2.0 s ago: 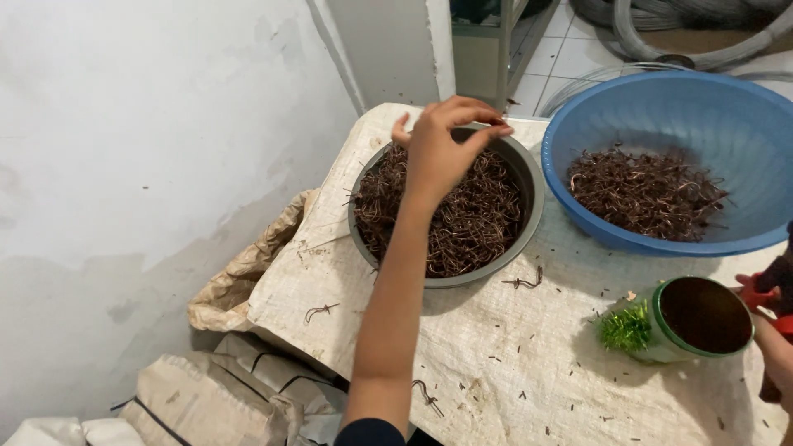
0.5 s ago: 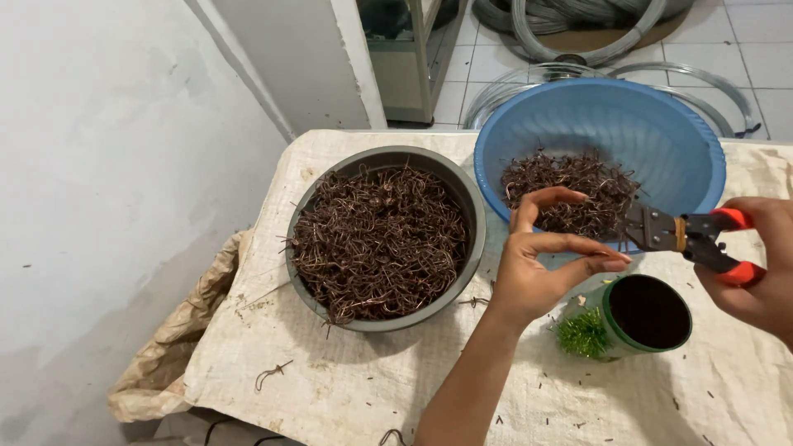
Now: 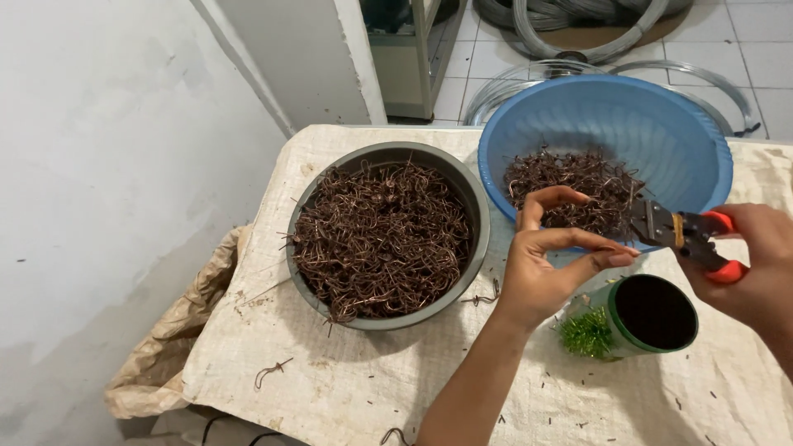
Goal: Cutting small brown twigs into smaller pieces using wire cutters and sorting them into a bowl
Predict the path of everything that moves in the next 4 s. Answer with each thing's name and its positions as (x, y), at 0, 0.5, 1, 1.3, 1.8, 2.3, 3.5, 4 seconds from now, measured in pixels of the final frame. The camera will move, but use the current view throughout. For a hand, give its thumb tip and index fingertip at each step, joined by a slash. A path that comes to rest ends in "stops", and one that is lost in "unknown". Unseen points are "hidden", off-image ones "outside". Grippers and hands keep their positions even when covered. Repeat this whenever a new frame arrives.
red and black wire cutters: (689, 234) (672, 226) (667, 230) (771, 243) (761, 284) (729, 288) (720, 289) (719, 289)
small brown twig: (629, 230) (614, 222) (605, 218) (586, 220) hidden hidden hidden hidden
left hand: (624, 258)/(617, 242) (606, 242)/(597, 230) (597, 237)/(591, 227) (588, 234)/(580, 225) (608, 181)/(605, 170) (466, 182)/(451, 174) (385, 181)/(379, 173) (376, 142)/(371, 140)
right hand: (683, 250)/(707, 223) (687, 239)/(697, 226) (689, 239)/(709, 220) (737, 231)/(753, 244) (726, 270)/(738, 273) (714, 269)/(712, 270) (702, 265)/(707, 268) (707, 266)/(707, 268)

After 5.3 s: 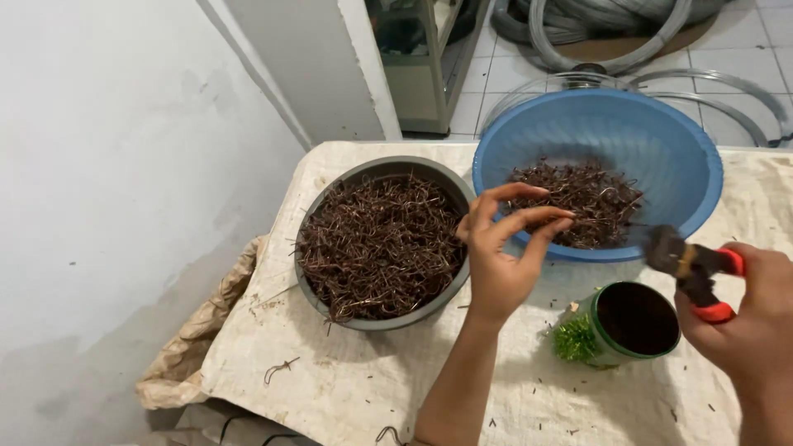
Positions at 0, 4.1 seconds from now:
left hand: (563, 224)/(563, 216) (361, 215)/(352, 199)

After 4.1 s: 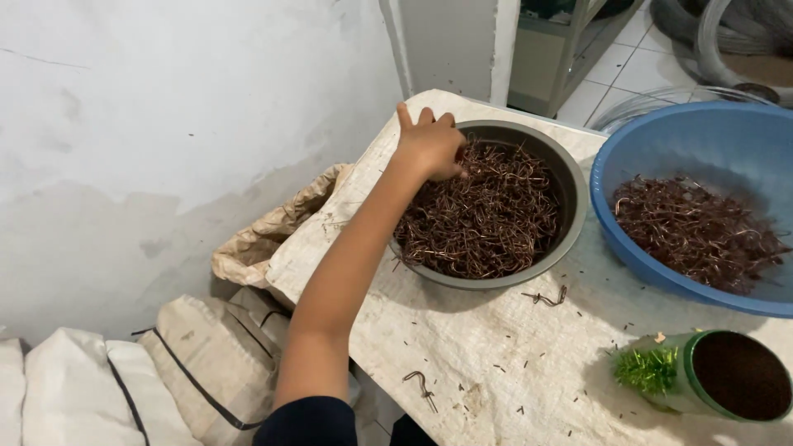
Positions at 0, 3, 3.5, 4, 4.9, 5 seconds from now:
small brown twig: hidden (693, 263) (679, 236) (670, 216) (675, 250) (672, 257)
left hand: (461, 175)/(457, 156) (671, 248)/(656, 262) (663, 231)/(649, 252) (670, 221)/(651, 232) (665, 257)/(676, 256) (660, 265)/(672, 265)

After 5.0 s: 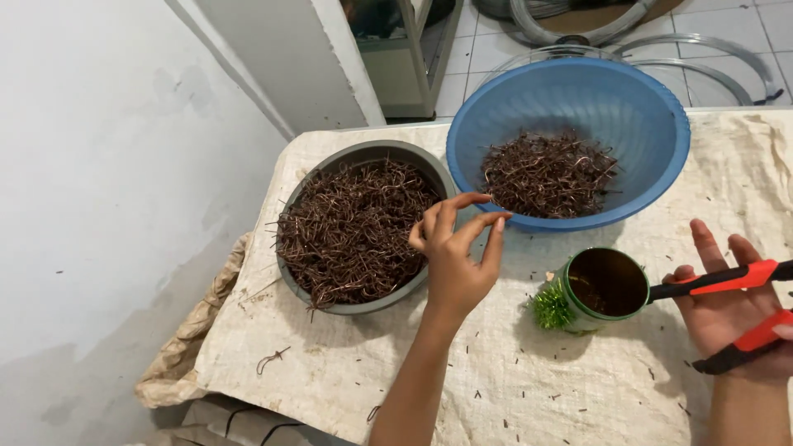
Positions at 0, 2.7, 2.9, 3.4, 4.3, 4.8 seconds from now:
red and black wire cutters: (758, 300) hidden hidden hidden (717, 275) (665, 261)
small brown twig: hidden hidden hidden (393, 196) (512, 180) (526, 187)
left hand: (500, 224)/(509, 221) (389, 225)/(384, 212) (384, 214)/(377, 203) (392, 203)/(392, 184) (514, 186)/(505, 186) (519, 191)/(516, 186)

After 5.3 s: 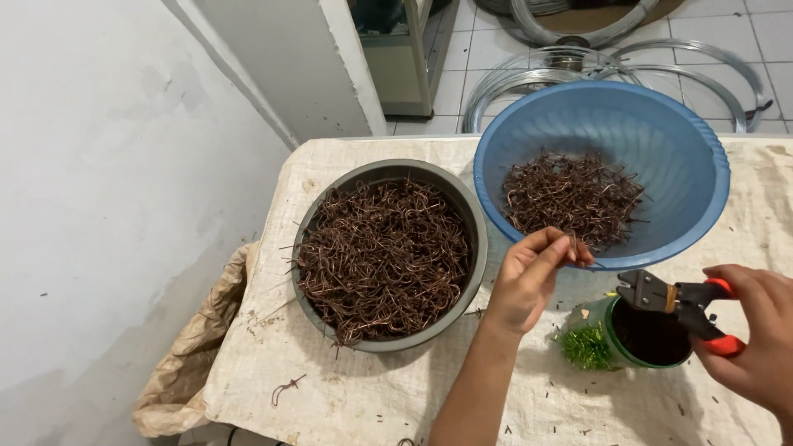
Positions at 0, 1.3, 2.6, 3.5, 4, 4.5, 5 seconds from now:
red and black wire cutters: (684, 304) (700, 304) (711, 270) (692, 260) (781, 321) (736, 368) (723, 363)
small brown twig: (582, 254) (587, 254) (613, 258) (606, 244) hidden hidden hidden
left hand: (566, 246)/(571, 250) (573, 251)/(576, 241) (591, 256)/(600, 255) (580, 246)/(589, 246) (612, 227)/(604, 199) (448, 228)/(434, 212) (401, 232)/(406, 230)
right hand: (699, 327)/(709, 276) (715, 331)/(736, 270) (752, 279)/(758, 257) (721, 277)/(743, 254) (740, 316)/(775, 301) (703, 346)/(714, 324) (687, 351)/(699, 327)

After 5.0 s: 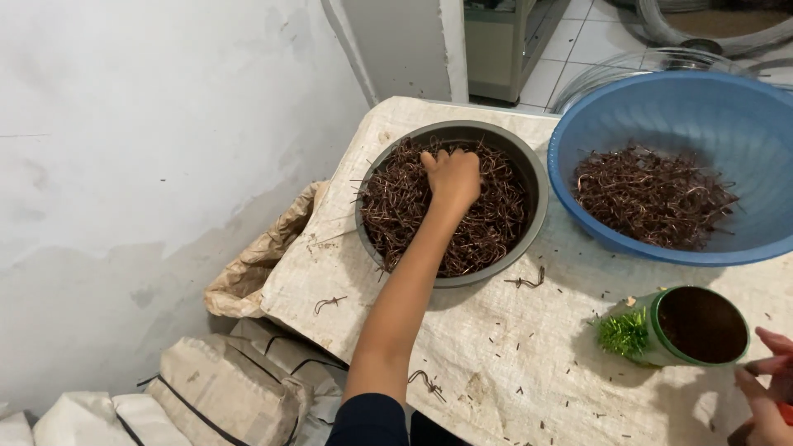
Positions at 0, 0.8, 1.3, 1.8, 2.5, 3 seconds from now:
red and black wire cutters: (778, 390) outside outside (781, 308) outside (776, 262)
small brown twig: hidden (615, 229) (675, 253) (674, 266) (693, 259) (685, 243)
left hand: (465, 186)/(470, 186) (599, 243)/(610, 242) (643, 256)/(631, 265) (661, 267)/(645, 283) (687, 260)/(647, 276) (677, 240)/(650, 243)
right hand: (738, 370)/(761, 348) outside outside outside outside outside

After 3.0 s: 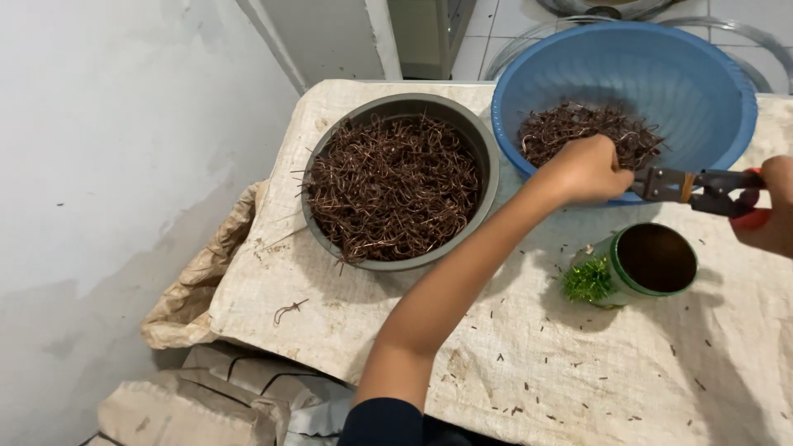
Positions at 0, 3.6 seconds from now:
red and black wire cutters: (704, 191) (719, 290)
left hand: (626, 180)/(604, 186) (380, 117)/(395, 127)
right hand: (760, 195)/(766, 189) (715, 271)/(718, 248)

